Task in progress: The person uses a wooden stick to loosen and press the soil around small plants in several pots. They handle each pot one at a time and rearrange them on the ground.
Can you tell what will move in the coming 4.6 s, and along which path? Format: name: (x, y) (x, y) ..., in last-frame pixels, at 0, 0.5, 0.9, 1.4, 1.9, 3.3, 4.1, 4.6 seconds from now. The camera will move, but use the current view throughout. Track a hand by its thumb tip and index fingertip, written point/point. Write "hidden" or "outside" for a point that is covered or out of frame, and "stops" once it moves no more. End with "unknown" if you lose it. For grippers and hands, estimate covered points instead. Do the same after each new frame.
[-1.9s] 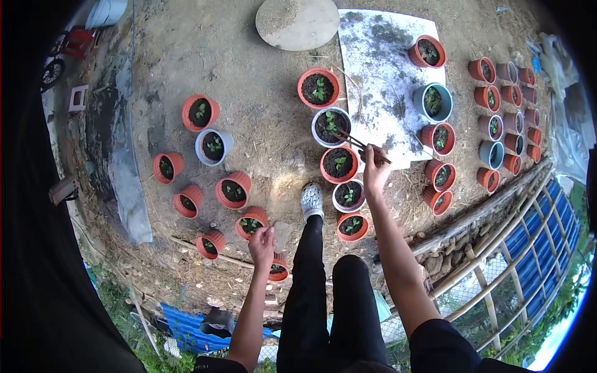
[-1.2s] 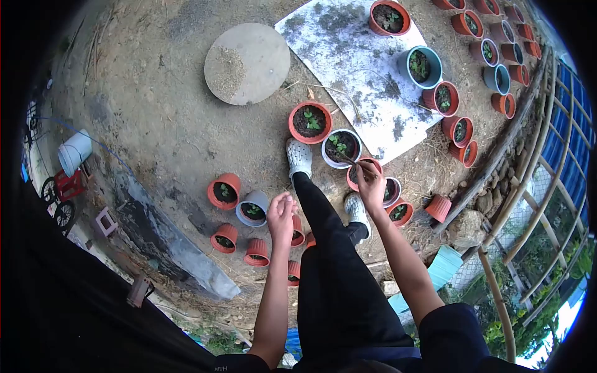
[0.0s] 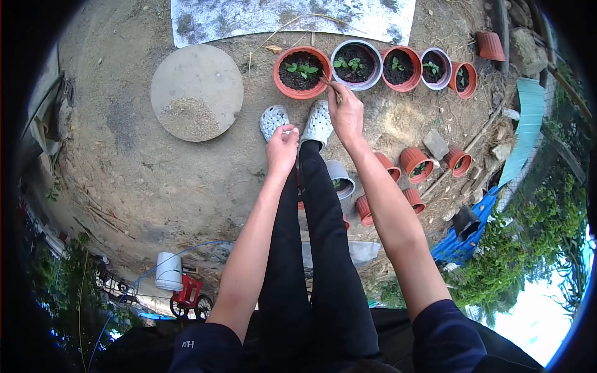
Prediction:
wooden stick tongs: (330, 86) (301, 98) (296, 98) (298, 92) (327, 72) (356, 97) hidden hidden
left hand: (296, 129)/(294, 127) (302, 143)/(299, 142) (299, 142)/(297, 141) (296, 140)/(294, 138) (298, 136)/(295, 135) (269, 124)/(266, 126) outside outside
right hand: (328, 90)/(329, 83) (301, 103)/(301, 95) (298, 105)/(296, 95) (298, 97)/(296, 88) (333, 70)/(332, 68) (372, 93)/(368, 94) unknown

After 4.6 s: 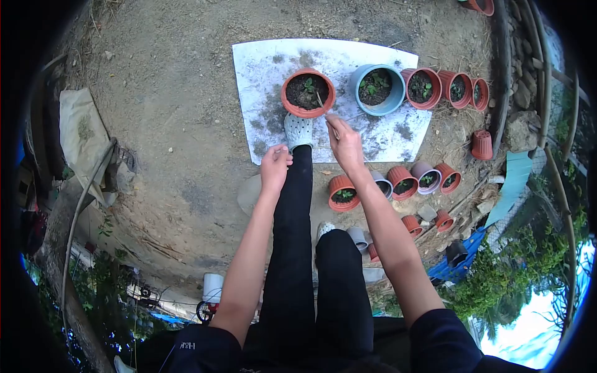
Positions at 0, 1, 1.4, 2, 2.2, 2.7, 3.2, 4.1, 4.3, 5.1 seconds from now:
wooden stick tongs: (327, 115) (329, 106) (330, 97) (326, 93) (326, 93) (345, 109) (346, 98) (390, 114) (394, 111) (400, 98)
red pot with seedling: (308, 93) (316, 85) (321, 88) (320, 85) (320, 86) (314, 89) (313, 89) stops
left hand: (285, 145)/(286, 145) (293, 92)/(290, 84) (298, 97)/(294, 86) (299, 94)/(298, 82) (298, 94)/(297, 82) (292, 97)/(287, 87) (291, 97)/(285, 88) (331, 92)/(319, 71) (356, 92)/(345, 70) (360, 84)/(354, 64)
right hand: (332, 125)/(329, 115) (326, 111)/(327, 105) (331, 100)/(331, 95) (330, 94)/(329, 90) (330, 94)/(329, 90) (347, 109)/(345, 107) (349, 100)/(348, 97) (392, 116)/(391, 112) (393, 114)/(392, 110) (404, 99)/(401, 95)

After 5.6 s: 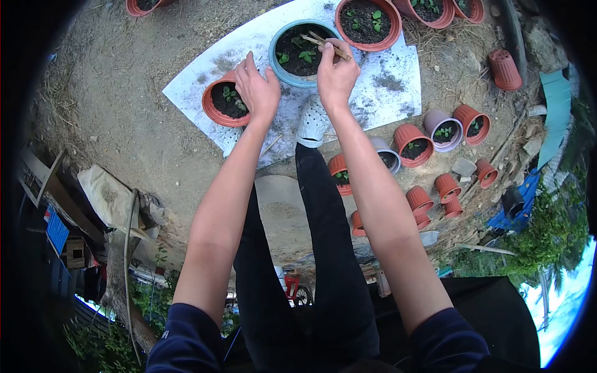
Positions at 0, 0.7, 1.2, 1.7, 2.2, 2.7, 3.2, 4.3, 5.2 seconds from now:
wooden stick tongs: (326, 46) (343, 69) (313, 64) (359, 60) (389, 41) (400, 33) (399, 19) (390, 35) (462, 19)
red pot with seedling: (229, 102) (229, 102) (229, 102) (229, 102) (243, 94) (238, 94) stops
light blue pot with seedlings: (305, 53) (305, 53) (305, 53) (305, 50) (315, 37) (320, 44) (308, 51) stops
left hand: (269, 68)/(249, 53) (270, 69)/(251, 54) (274, 71)/(255, 56) (275, 68)/(260, 53) (232, 84)/(218, 64) (306, 25)/(298, 8) (342, 35)/(330, 9) (342, 33)/(332, 8) (401, 6)/outside
right hand: (327, 45)/(324, 43) (345, 70)/(345, 66) (316, 66)/(317, 62) (366, 63)/(366, 60) (392, 50)/(393, 43) (399, 44)/(399, 34) (401, 27)/(399, 18) (391, 42)/(390, 33) (468, 23)/(466, 21)

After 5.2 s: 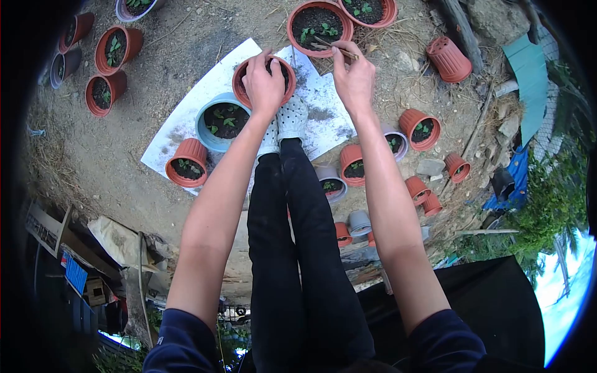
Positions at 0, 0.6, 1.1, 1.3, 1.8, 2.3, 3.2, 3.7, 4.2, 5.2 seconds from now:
wooden stick tongs: (333, 48) (349, 25) (353, 22) (334, 34) (408, 8) (409, 25) (436, 8) (437, 25) (433, 20) (430, 18)
red pot with seedlings: (368, 8) (368, 8) (368, 8) (368, 8) (368, 8) (368, 8) (365, 5) (382, 10) stops
left hand: (275, 61)/(268, 50) (317, 73)/(307, 67) (300, 53)/(284, 51) (301, 54)/(285, 49) (308, 56)/(298, 60) (367, 29)/(366, 34) outside outside outside outside
right hand: (340, 49)/(341, 45) (348, 30)/(345, 24) (352, 31)/(348, 22) (339, 37)/(333, 28) (414, 10)/(410, 7) (412, 34)/(409, 24) (424, 3)/outside (430, 22)/(430, 20) (427, 17)/(427, 14) (418, 14)/(419, 10)

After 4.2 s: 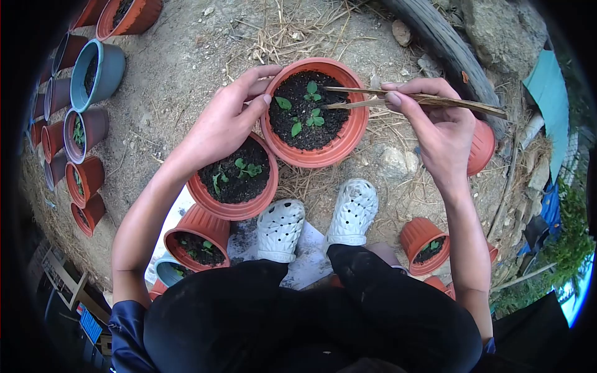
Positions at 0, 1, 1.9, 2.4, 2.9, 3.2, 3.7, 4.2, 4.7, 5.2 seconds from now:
wooden stick tongs: (414, 99) (406, 97) (383, 84) (384, 52) (389, 44) (383, 66) (382, 76) (384, 86) (377, 95) (360, 81)
red pot with seedlings: (313, 112) (310, 106) (309, 102) stops
left hand: (268, 95)/(278, 70) (267, 79)/(281, 58) (281, 61)/(291, 54) (279, 61)/(287, 58) stops
right hand: (399, 95)/(400, 87) (377, 97)/(376, 87) (357, 89)/(351, 77) (351, 61)/(349, 53) (358, 47)/(362, 43) (350, 68)/(355, 62) (347, 81)/(353, 75) (345, 97)/(352, 87) (332, 105)/(334, 95) (321, 83)/(326, 78)

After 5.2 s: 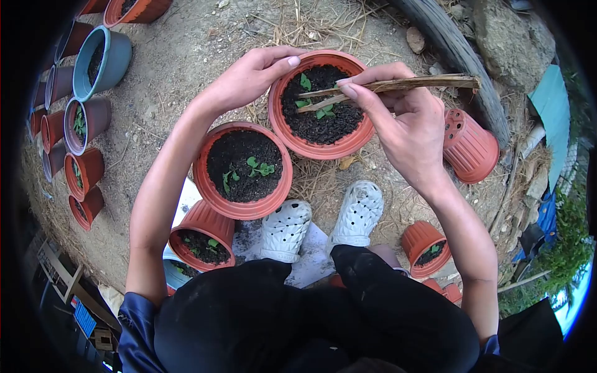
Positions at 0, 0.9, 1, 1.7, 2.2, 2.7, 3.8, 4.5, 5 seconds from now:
wooden stick tongs: (388, 90) (462, 90) (456, 93) hidden hidden hidden hidden hidden hidden
red pot with seedlings: (137, 9) (137, 9) (137, 9) (137, 9) (137, 9) (137, 9) (137, 9) outside outside
left hand: (299, 60)/(306, 57) (282, 40)/(291, 35) (266, 37)/(275, 31) unknown
right hand: (351, 88)/(355, 83) (463, 81)/(464, 73) (462, 83)/(462, 79) unknown

